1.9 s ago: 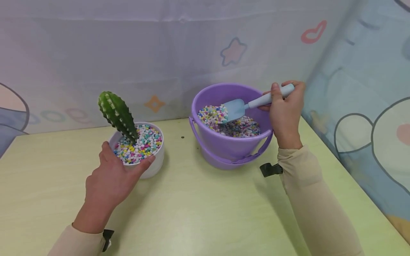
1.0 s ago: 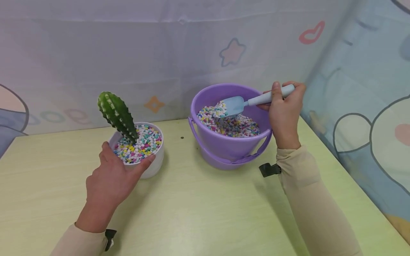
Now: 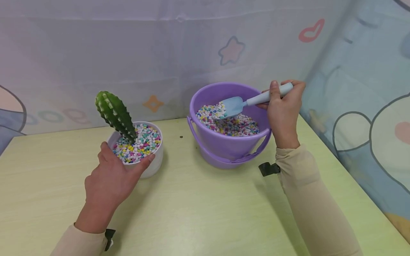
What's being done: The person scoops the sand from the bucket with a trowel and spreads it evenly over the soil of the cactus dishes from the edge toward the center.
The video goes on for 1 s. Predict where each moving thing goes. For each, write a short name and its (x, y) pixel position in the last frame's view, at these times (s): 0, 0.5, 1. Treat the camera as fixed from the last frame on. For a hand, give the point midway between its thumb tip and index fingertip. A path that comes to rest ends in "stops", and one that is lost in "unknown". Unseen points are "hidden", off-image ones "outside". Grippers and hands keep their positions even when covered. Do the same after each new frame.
right hand: (273, 85) (271, 86) (261, 87)

